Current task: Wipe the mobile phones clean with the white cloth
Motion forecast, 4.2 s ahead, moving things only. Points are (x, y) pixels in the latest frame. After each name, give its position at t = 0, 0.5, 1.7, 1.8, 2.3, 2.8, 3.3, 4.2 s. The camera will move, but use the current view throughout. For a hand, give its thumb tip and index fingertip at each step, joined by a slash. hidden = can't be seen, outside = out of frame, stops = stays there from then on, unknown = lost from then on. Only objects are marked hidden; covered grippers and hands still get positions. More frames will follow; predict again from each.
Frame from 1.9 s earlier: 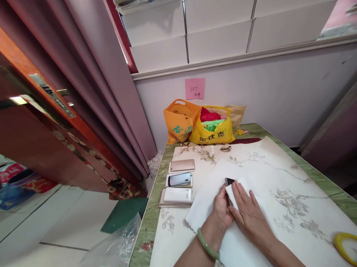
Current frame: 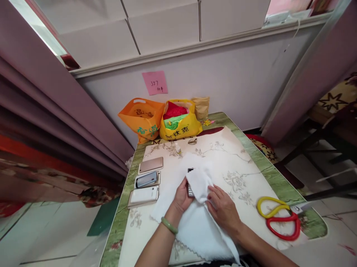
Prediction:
black and silver keypad phone: (190, 185) (189, 182) (192, 177) (191, 177) (191, 178) (193, 174) (193, 177) (190, 179)
white cloth with scalloped edge: (200, 215) (202, 210) (199, 207) (198, 207) (198, 207) (198, 207) (199, 208) (197, 209)
left hand: (190, 176)/(196, 174) (190, 174)/(195, 171) (190, 168)/(195, 167) (190, 169)/(196, 167) (191, 169)/(196, 166) (190, 168)/(195, 166) (191, 170)/(195, 168) (189, 171)/(195, 172)
right hand: (209, 202)/(207, 199) (202, 158)/(204, 156) (195, 176)/(196, 174) (195, 174)/(196, 171) (193, 171)/(193, 170) (197, 176)/(197, 177) (197, 172)/(197, 173) (191, 185)/(187, 176)

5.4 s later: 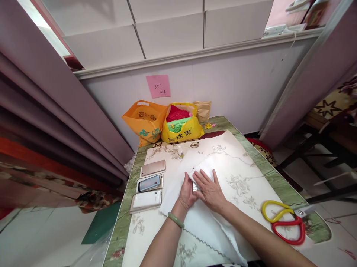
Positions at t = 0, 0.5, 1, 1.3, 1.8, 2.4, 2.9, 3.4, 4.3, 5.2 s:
right hand: (193, 192)/(192, 175) (196, 197)/(194, 179) (198, 197)/(198, 179) (194, 186)/(194, 170) (194, 191)/(192, 175) (196, 195)/(195, 178) (198, 197)/(196, 180) (198, 193)/(198, 176) (195, 192)/(194, 176) (200, 185)/(199, 172)

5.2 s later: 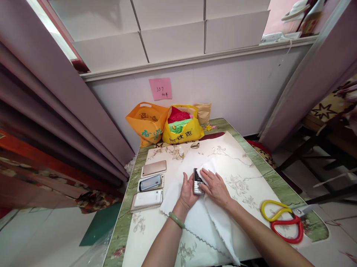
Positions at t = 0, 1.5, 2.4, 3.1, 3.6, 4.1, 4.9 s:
left hand: (187, 172)/(199, 170) (192, 174)/(197, 170) (193, 174)/(200, 170) stops
right hand: (200, 184)/(199, 172) (200, 188)/(199, 189) (198, 171)/(199, 171) (201, 174)/(202, 176) (201, 168)/(203, 172) (200, 169)/(204, 165) (197, 170)/(199, 171)

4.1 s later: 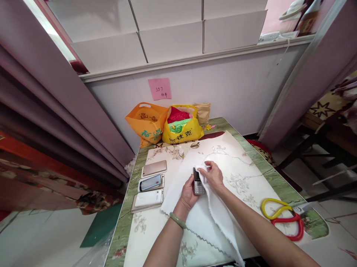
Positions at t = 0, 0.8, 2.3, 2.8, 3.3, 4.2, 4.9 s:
right hand: (200, 168)/(205, 164) (197, 169)/(199, 170) (199, 171)/(201, 172) (200, 170)/(202, 173) (197, 172)/(201, 171) (204, 174)/(203, 166) (200, 179)/(199, 179)

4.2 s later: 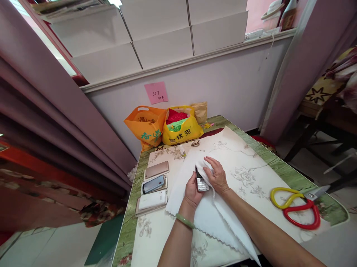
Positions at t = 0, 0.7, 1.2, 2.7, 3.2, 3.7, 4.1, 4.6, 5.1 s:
right hand: (206, 168)/(205, 160) (203, 174)/(202, 174) (202, 179)/(203, 169) (208, 166)/(208, 162) (205, 172)/(205, 173) (210, 165)/(210, 167) (210, 166)/(208, 166) (205, 171)/(204, 172) (206, 170)/(205, 172)

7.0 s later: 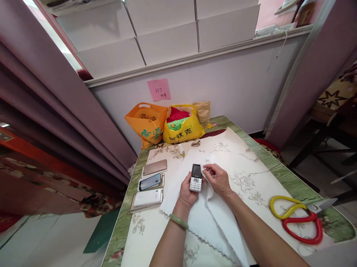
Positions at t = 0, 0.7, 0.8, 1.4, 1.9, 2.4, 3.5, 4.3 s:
black and silver keypad phone: (196, 178) (198, 181) (198, 182) (200, 184) (198, 186) (198, 187) (199, 186) (199, 182)
left hand: (192, 171)/(196, 169) (195, 172)/(198, 171) (195, 172)/(198, 172) (197, 174)/(200, 174) (196, 173)/(199, 174) (197, 174)/(199, 175) (199, 175)/(201, 175) (196, 173)/(199, 172)
right hand: (205, 171)/(204, 168) (204, 173)/(202, 172) (202, 175)/(198, 175) (204, 170)/(205, 170) (201, 174)/(201, 174) (199, 176)/(199, 177) (202, 172)/(203, 174) (204, 170)/(205, 172)

